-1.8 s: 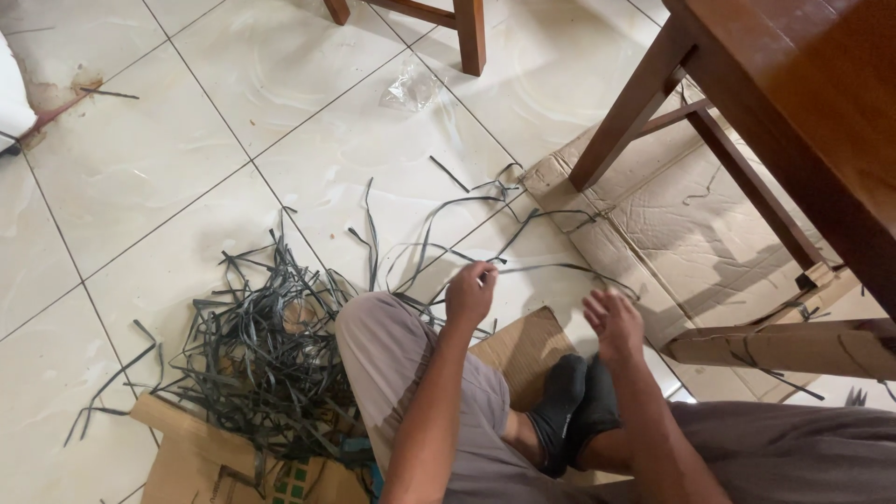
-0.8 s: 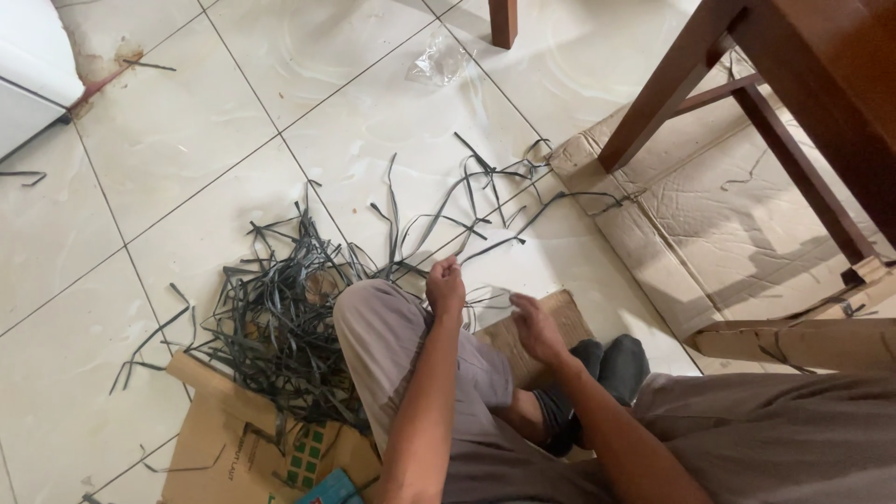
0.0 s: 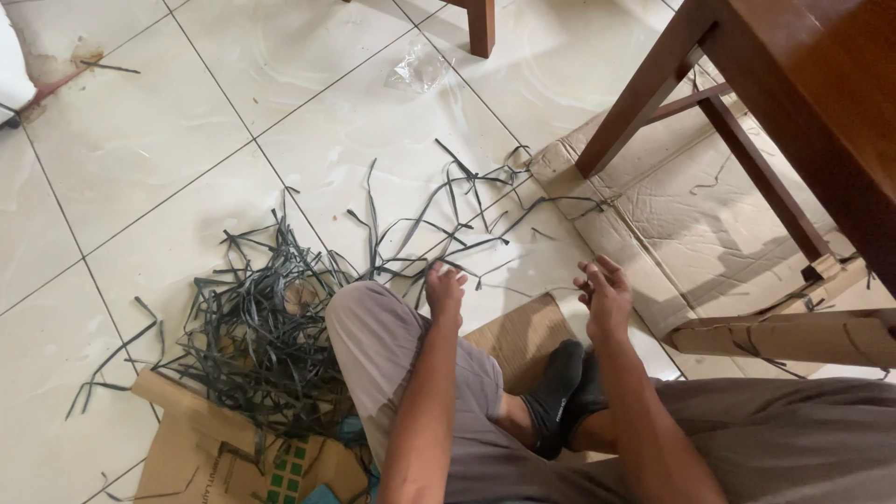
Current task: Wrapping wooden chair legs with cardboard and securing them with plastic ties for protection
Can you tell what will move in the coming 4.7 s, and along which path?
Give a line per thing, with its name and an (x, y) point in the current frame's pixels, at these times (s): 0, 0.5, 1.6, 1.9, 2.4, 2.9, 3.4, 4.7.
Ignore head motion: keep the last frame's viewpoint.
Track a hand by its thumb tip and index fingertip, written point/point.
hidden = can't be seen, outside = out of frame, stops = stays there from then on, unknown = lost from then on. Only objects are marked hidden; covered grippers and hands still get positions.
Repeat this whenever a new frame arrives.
black plastic tie: (529, 291) (540, 255) (646, 330) (679, 356) (759, 393) (702, 363) (702, 364) (670, 367)
left hand: (451, 271)/(438, 264) (492, 276)/(492, 286) (654, 315)/(648, 321) (671, 327)/(670, 324) (691, 345)/(707, 323) (699, 328)/(704, 327) (678, 330)/(681, 327) (661, 356)/(654, 355)
right hand: (592, 266)/(600, 257) (593, 274)/(594, 276) (644, 333)/(640, 335) (696, 368)/(691, 376) (865, 454)/(867, 449) (731, 370)/(718, 370) (745, 372)/(718, 369) (686, 377)/(683, 374)

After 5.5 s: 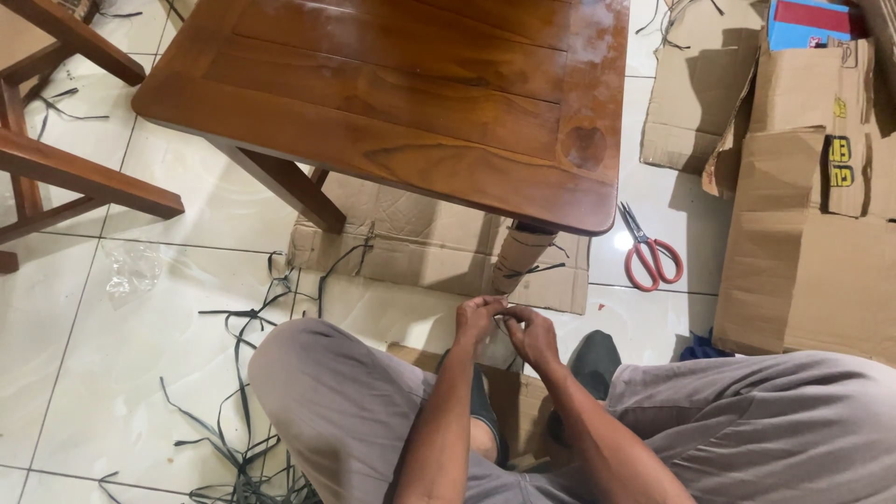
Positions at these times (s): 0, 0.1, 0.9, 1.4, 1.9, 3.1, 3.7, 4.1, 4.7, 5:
black plastic tie: (504, 308) (509, 303) (514, 303) (521, 305) (514, 302) (514, 298) (516, 295) (515, 296) (513, 295) (512, 289)
right hand: (508, 319)/(504, 314) (517, 306)/(515, 299) (523, 306)/(523, 306) (535, 317)/(530, 310) (520, 304)/(519, 298) (518, 300)/(517, 298) (520, 297)/(526, 296) (519, 301)/(519, 300) (528, 295)/(530, 291) (534, 287)/(533, 285)

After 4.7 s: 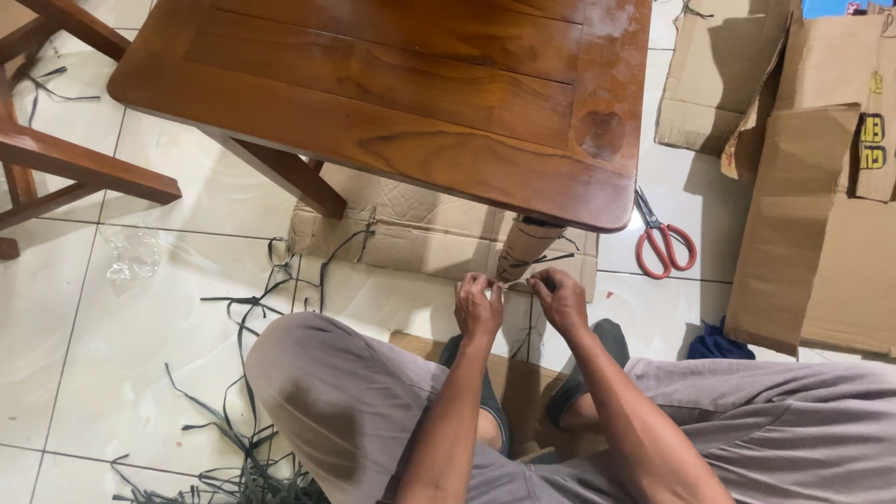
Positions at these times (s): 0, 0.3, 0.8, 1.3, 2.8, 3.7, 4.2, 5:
left hand: (501, 285)/(494, 290) (493, 283)/(488, 289) (491, 275)/(491, 277) (486, 270)/(487, 270) (514, 285)/(514, 287) (516, 284)/(514, 288) (514, 286)/(514, 289) (522, 305)/(523, 291)

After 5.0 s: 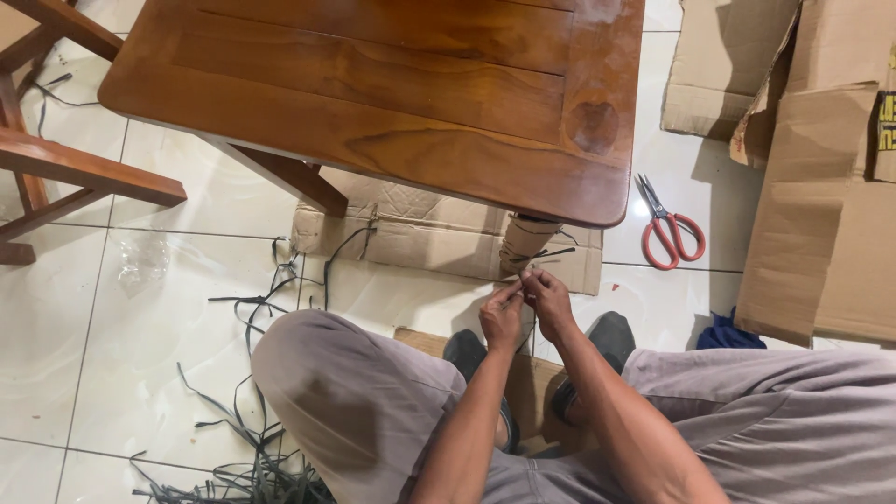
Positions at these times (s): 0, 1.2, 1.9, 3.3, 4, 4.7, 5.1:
black plastic tie: (522, 277) (516, 274) (523, 267) (524, 264) (530, 262) (522, 260) (507, 267)
left hand: (522, 295)/(522, 281) (512, 274)/(509, 278) (499, 266)/(503, 267) (506, 263)/(501, 265) (505, 264)/(502, 263) (496, 259)/(494, 256) (474, 231)/(470, 225)
right hand: (522, 274)/(519, 275) (519, 276)/(520, 282) (552, 267)/(553, 270) (563, 254)/(568, 256) (587, 243)/(593, 247) (557, 241)/(558, 235) (592, 225)/(569, 223)

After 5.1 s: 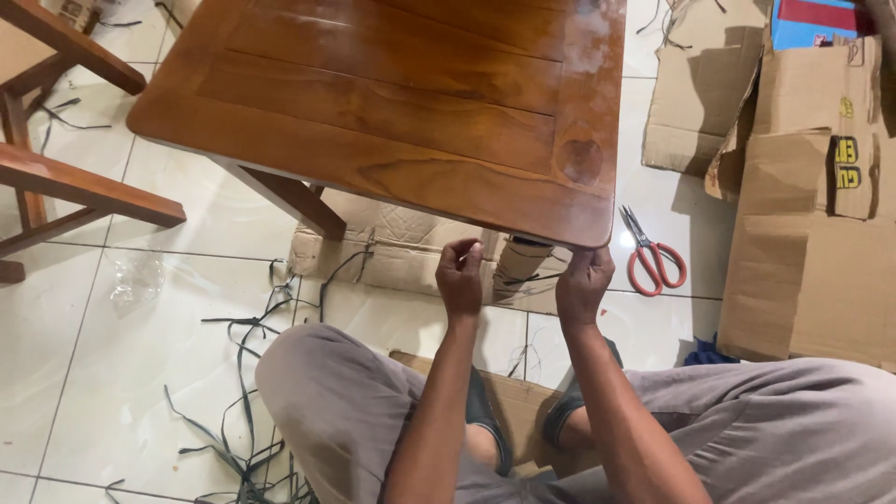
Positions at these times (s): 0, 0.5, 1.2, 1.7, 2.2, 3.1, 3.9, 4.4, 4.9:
brown wooden chair with a cardboard-wrapped leg: (406, 95) (406, 95) (386, 56) (402, 69) (420, 14) (438, 21) (440, 66) (486, 29) (515, 38)
large flat creased cardboard sheet: (427, 246) (427, 246) (427, 246) (427, 246) (446, 197) (466, 214) (472, 235) (455, 234) (434, 228)
left hand: (479, 246)/(475, 240) (471, 256)/(478, 237) (187, 170)/(182, 167) (133, 157)/(164, 146) (202, 171)/(217, 148) (276, 202)/(289, 185) (353, 246)/(341, 232) (439, 242)/(433, 208) (519, 281)/(503, 223)
right hand: (587, 242)/(567, 240) (498, 264)/(517, 230) (444, 239)/(500, 210) (490, 234)/(533, 226) (538, 125)/(611, 88) (603, 104)/(629, 88) (603, 129)/(644, 88) (588, 170)/(590, 139) (545, 258)/(544, 240)

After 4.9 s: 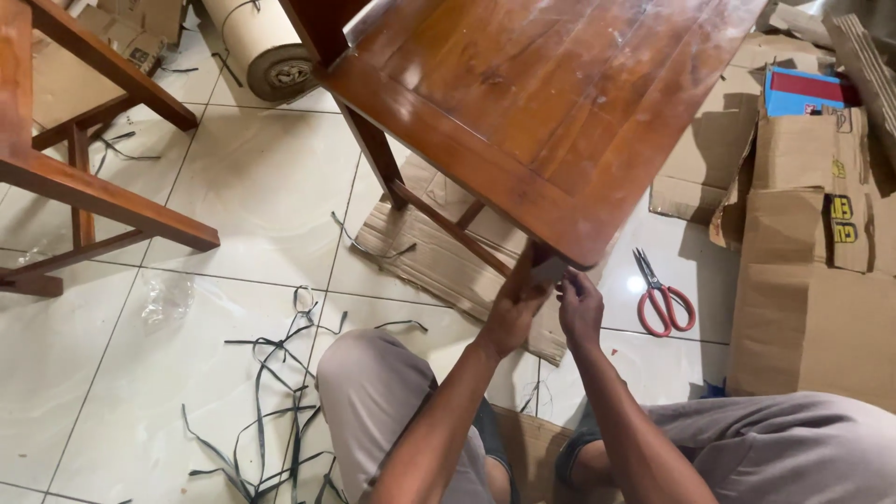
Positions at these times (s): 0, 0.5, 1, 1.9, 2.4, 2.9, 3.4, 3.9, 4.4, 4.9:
brown wooden chair with a cardboard-wrapped leg: (546, 98) (556, 112) (501, 87) stops
corrugated cardboard strip: (868, 84) (868, 84) (868, 84) (868, 84) (868, 84) (868, 84) (868, 84) (868, 84) (893, 108) outside
large flat creased cardboard sheet: (455, 259) (561, 229) stops
left hand: (552, 288)/(539, 240) (559, 300)/(569, 264) (528, 301)/(540, 279) (569, 344)/(571, 344) (711, 336)/(700, 334) (763, 289)/(761, 290) (749, 295)/(741, 284) (727, 307)/(714, 291) (741, 292)/(735, 285) (749, 281)/(744, 275)
right hand: (565, 282)/(565, 266) (589, 304)/(581, 301) (585, 316)/(582, 299) (585, 326)/(583, 310) (777, 288)/(777, 268) outside (853, 277)/(848, 268) outside (883, 208)/(890, 193) outside

